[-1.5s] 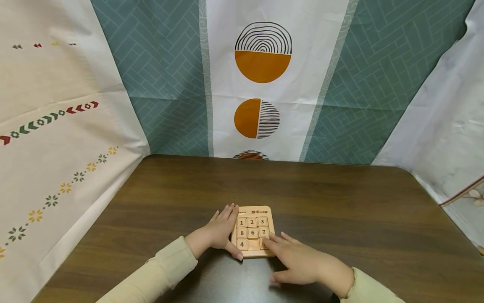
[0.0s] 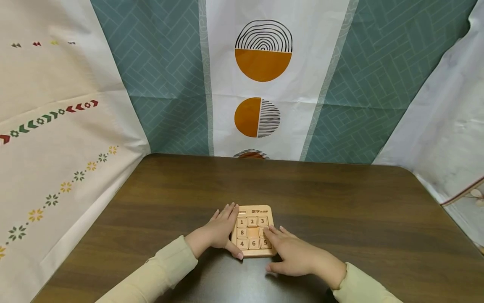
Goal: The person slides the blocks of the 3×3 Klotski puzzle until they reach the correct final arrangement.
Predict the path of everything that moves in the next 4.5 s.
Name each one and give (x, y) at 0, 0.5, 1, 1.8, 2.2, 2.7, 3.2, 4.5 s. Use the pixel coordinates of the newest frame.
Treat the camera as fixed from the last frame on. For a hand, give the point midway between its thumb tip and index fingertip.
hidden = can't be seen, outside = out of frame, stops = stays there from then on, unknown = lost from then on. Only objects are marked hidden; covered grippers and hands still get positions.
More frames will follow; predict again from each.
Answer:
wooden number 5 tile: (265, 243) (265, 243) (265, 243) (264, 230) (264, 230) (264, 230) (264, 230) (255, 232)
wooden number 7 tile: (264, 232) (253, 232) (253, 232) (253, 232) (253, 232) (253, 232) (254, 238) (254, 242)
right hand: (262, 249) (252, 250) (261, 265) (250, 266) (259, 264) (259, 253) (252, 256) (251, 251)

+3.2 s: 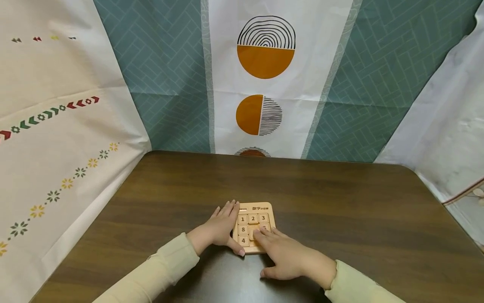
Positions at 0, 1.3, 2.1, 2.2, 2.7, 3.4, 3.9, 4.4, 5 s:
wooden number 5 tile: (265, 228) (256, 230) (254, 229) (254, 229) (254, 229) (254, 229) (254, 238) stops
wooden number 8 tile: (244, 230) (244, 230) (244, 230) (244, 230) (244, 230) (244, 230) (244, 230) (244, 229) (253, 229)
right hand: (254, 254) (252, 249) (261, 255) (261, 252) (251, 260) (253, 248) (251, 255) (243, 250) (252, 247)

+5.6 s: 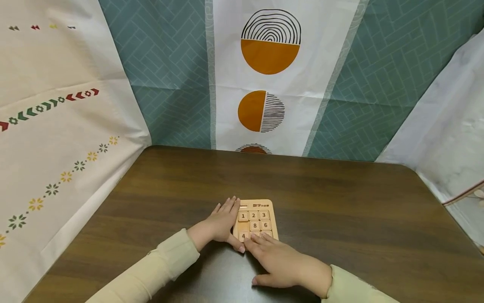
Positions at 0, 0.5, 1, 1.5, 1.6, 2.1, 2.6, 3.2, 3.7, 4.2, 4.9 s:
wooden number 4 tile: (244, 237) (243, 227) stops
wooden number 8 tile: (255, 226) (255, 226) (255, 226) (255, 226) (255, 227) (256, 237) stops
right hand: (245, 261) (245, 250) (251, 258) (247, 251) (251, 246) (253, 257) (263, 243) (268, 249) (268, 244) (268, 244) (264, 245)

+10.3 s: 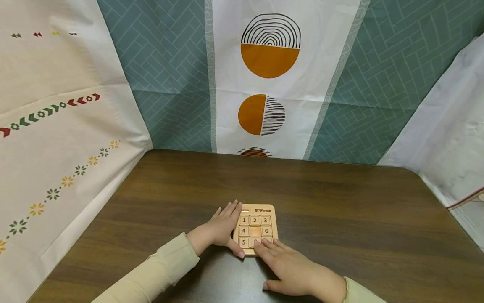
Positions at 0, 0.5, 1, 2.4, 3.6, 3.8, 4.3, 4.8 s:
wooden number 6 tile: (266, 231) (266, 231) (266, 231) (266, 231) (267, 242) hidden hidden hidden
wooden number 7 tile: hidden hidden hidden (266, 243) (255, 243) (255, 243) (255, 243) (255, 232)
wooden number 8 tile: (256, 242) (256, 242) (255, 242) (255, 231) (255, 231) (255, 230) (265, 231) hidden

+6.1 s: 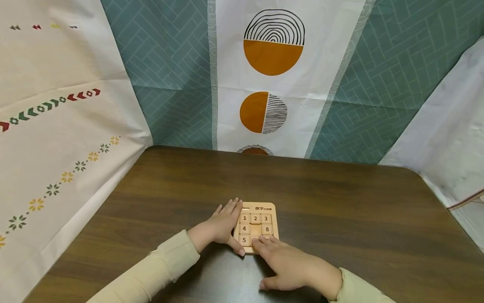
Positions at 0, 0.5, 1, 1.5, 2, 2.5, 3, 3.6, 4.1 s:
wooden number 4 tile: (244, 228) (246, 229) (256, 229) (256, 229) (256, 229) (257, 229) (258, 240) (256, 242) hidden
wooden number 5 tile: (244, 240) (244, 240) (245, 241) (245, 230) (246, 229) (246, 229) (246, 229) (255, 230) (257, 229)
wooden number 7 tile: (256, 241) hidden hidden hidden (252, 241) (245, 240) stops
right hand: (252, 262) (245, 250) (247, 261) (244, 252) (250, 262) (251, 247) (250, 258) (251, 248) (242, 264)

